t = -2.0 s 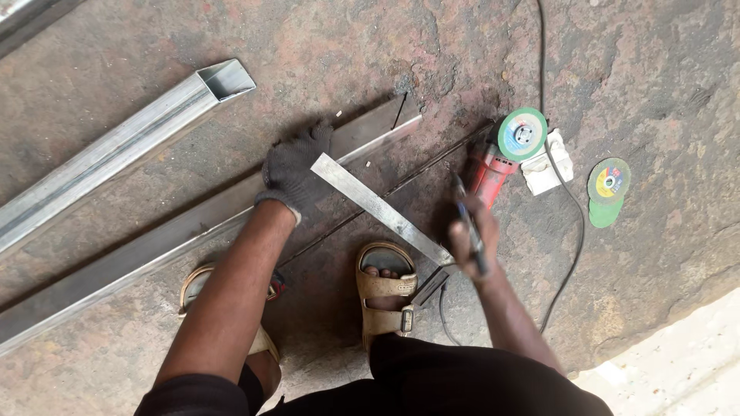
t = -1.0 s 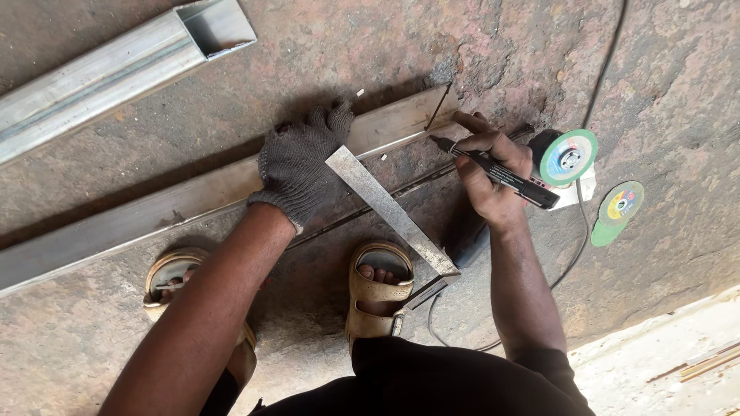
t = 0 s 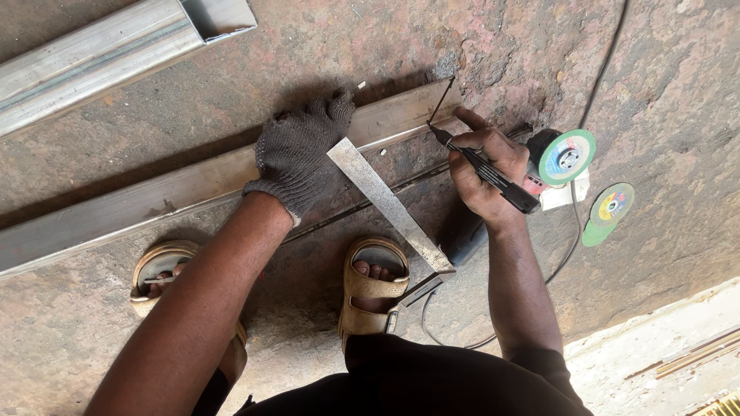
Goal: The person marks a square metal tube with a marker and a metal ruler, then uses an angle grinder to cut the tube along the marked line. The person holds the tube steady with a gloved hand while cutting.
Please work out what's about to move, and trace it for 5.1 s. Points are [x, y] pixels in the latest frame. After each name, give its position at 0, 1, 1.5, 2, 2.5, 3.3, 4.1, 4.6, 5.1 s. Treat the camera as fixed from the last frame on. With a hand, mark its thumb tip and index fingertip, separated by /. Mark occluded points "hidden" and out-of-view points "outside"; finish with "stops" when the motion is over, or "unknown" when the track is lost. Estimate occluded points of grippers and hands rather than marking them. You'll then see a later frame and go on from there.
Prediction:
long square metal tube: [208, 181] [206, 175] [175, 190] [139, 188] [129, 217] [159, 211] [180, 199] [222, 192] [227, 198]
metal try square ruler: [393, 210] [393, 210] [393, 210] [382, 193] [440, 123] [378, 119] [390, 76] [381, 80] [379, 78]
black marker pen: [486, 170] [480, 169] [455, 235] [418, 267] [445, 227] [415, 239] [406, 187] [407, 197] [410, 199]
left hand: [340, 130]/[340, 94] [342, 140]/[336, 95] [340, 130]/[328, 102] [334, 165]/[303, 75] [308, 181]/[284, 115] [390, 69]/[391, 71] [403, 119]/[400, 119] [404, 143]/[381, 128] [403, 137]/[381, 128]
right hand: [457, 146]/[458, 142] [460, 145]/[456, 144] [422, 225]/[444, 207] [417, 254]/[418, 246] [437, 217]/[454, 199] [388, 214]/[424, 203] [404, 178]/[404, 166] [398, 187]/[403, 174] [395, 191]/[406, 181]

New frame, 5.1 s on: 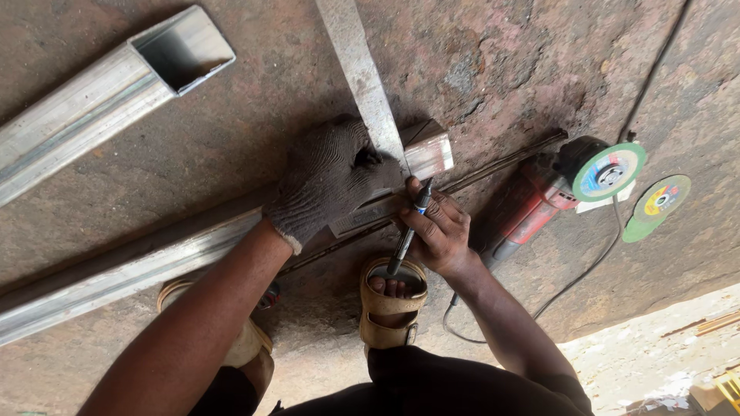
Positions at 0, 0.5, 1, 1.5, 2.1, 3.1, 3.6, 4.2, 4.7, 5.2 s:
long square metal tube: [214, 237] [202, 248] [202, 241] [206, 234] [207, 238] [204, 233] [193, 241] [198, 237] [194, 232] [177, 221]
black marker pen: [410, 228] [410, 224] [408, 227] [409, 224] [407, 224] [411, 223] [460, 200] [465, 229] [450, 192] [461, 236]
left hand: [396, 166]/[372, 155] [394, 166]/[370, 157] [396, 166]/[381, 156] [397, 161]/[376, 153] [397, 163]/[369, 156] [396, 162]/[372, 155] [382, 154]/[373, 144] [393, 160]/[366, 150] [388, 151]/[369, 143] [386, 144]/[371, 136]
right hand: [394, 216]/[404, 210] [394, 214]/[407, 214] [393, 213]/[404, 213] [392, 213]/[406, 211] [393, 211]/[404, 209] [396, 212]/[409, 204] [424, 182]/[430, 163] [439, 206]/[436, 203] [417, 177]/[422, 160] [446, 213]/[442, 201]

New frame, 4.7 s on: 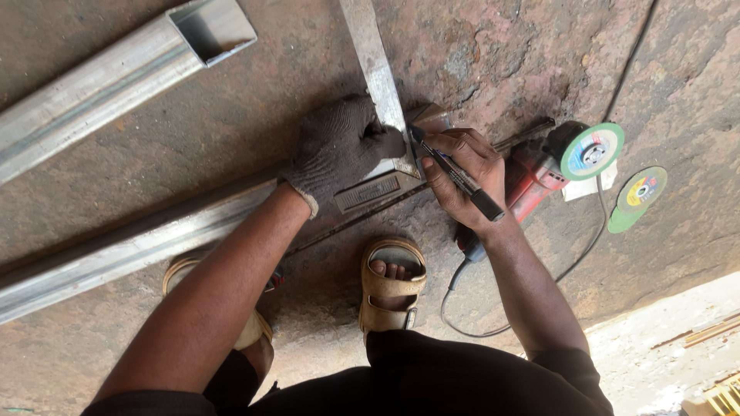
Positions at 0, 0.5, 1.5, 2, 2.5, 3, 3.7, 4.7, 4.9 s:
long square metal tube: [214, 216] [198, 205] [123, 192] [131, 205] [173, 213] [178, 208] [181, 206] [184, 205] [180, 198]
metal try square ruler: [383, 87] [385, 84] [482, 140] [412, 121] [455, 84] stops
black marker pen: [457, 174] [468, 218] [502, 202] [474, 194] [518, 209] [460, 186] [449, 180] [447, 178] [475, 185]
left hand: [399, 139]/[381, 133] [397, 131]/[382, 126] [321, 175]/[294, 95] [333, 184]/[299, 132] [334, 179]/[304, 113] [329, 180]/[297, 110] stops
right hand: [426, 161]/[430, 146] [453, 195]/[449, 185] [486, 189]/[473, 187] [456, 186]/[439, 195] [516, 188]/[496, 191] [425, 169]/[428, 154] [423, 164]/[422, 150] [419, 162]/[418, 148] [444, 160]/[447, 146]

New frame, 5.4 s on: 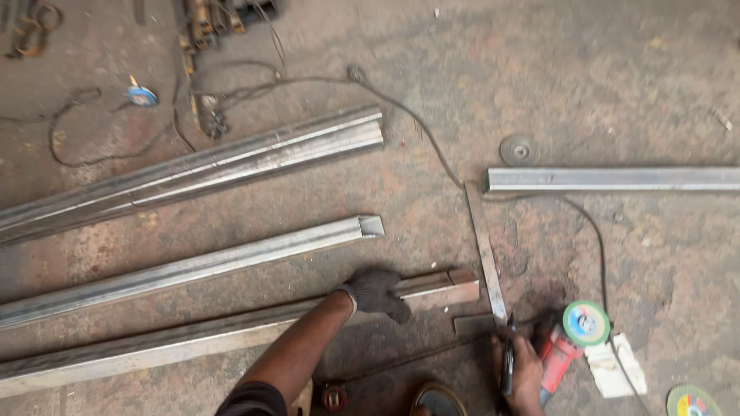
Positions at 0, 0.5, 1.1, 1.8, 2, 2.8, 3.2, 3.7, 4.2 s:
long square metal tube: [231, 333] [235, 272] [283, 239] [367, 225] [382, 225] [290, 255] stops
metal try square ruler: [487, 260] [487, 260] [487, 260] [580, 173] [730, 196] [501, 132] [442, 140] [426, 156] [446, 155]
black marker pen: [508, 361] [485, 302] [489, 260] [409, 254] [449, 261] [456, 284] [461, 277] stops
left hand: [406, 322]/[393, 298] [403, 268]/[394, 222] [419, 228]/[397, 198] [429, 228]/[417, 220] [385, 233]/[375, 229] [434, 204]/[410, 194] [430, 207]/[411, 204] [429, 210]/[410, 202] [423, 223]/[415, 176]
right hand: [497, 341]/[505, 332] [484, 294]/[490, 265] [479, 248]/[508, 248] [394, 257]/[427, 240] [425, 264]/[462, 250] [426, 299]/[461, 258] [434, 290]/[460, 257] [438, 286]/[456, 256] [442, 287]/[459, 256]

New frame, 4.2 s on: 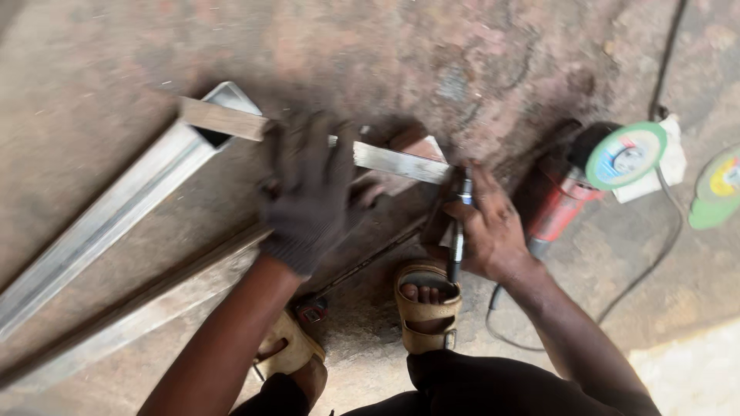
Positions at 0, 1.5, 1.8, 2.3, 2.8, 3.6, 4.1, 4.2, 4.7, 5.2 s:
metal try square ruler: [358, 154] [428, 208] [435, 207] [389, 194] [367, 189] [388, 194] [375, 188] [370, 186] [353, 186] [350, 188]
black marker pen: [460, 225] [505, 245] [495, 233] [493, 226] [489, 224] [497, 219] [486, 230] stops
left hand: [383, 188]/[342, 124] [412, 194]/[382, 163] [413, 192]/[382, 161] [403, 193]/[382, 164] [405, 192]/[383, 163] [403, 191]/[379, 160] [403, 190]/[380, 160] [403, 190]/[379, 160] [402, 194]/[381, 163] [400, 195]/[380, 165]
right hand: [436, 244]/[452, 203] [463, 245]/[487, 215] [470, 209]/[491, 204] [463, 206]/[482, 199] [460, 209]/[477, 200] [464, 204]/[481, 194] [462, 203]/[489, 204] [460, 202]/[485, 205] stops

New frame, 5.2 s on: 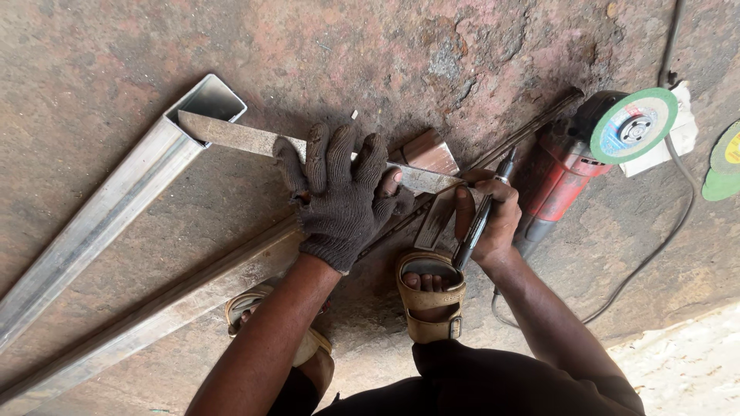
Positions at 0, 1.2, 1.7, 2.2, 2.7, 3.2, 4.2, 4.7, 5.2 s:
metal try square ruler: [335, 157] [355, 160] [346, 159] [343, 167] [347, 169] [350, 170] [360, 170] [359, 169] [380, 173]
left hand: [398, 178]/[377, 147] [410, 175]/[384, 145] [405, 173]/[385, 138] [411, 189]/[393, 157] [412, 192]/[393, 159] [419, 187]/[400, 156] [415, 187]/[399, 154] [417, 185]/[403, 154] [428, 181]/[409, 153]
right hand: [462, 188]/[483, 186] [436, 202]/[475, 181] [445, 191]/[476, 179] [449, 206]/[477, 198] [447, 212]/[474, 199] [447, 212]/[480, 197] [458, 199]/[487, 189] [456, 200]/[485, 192] [457, 211]/[499, 201]

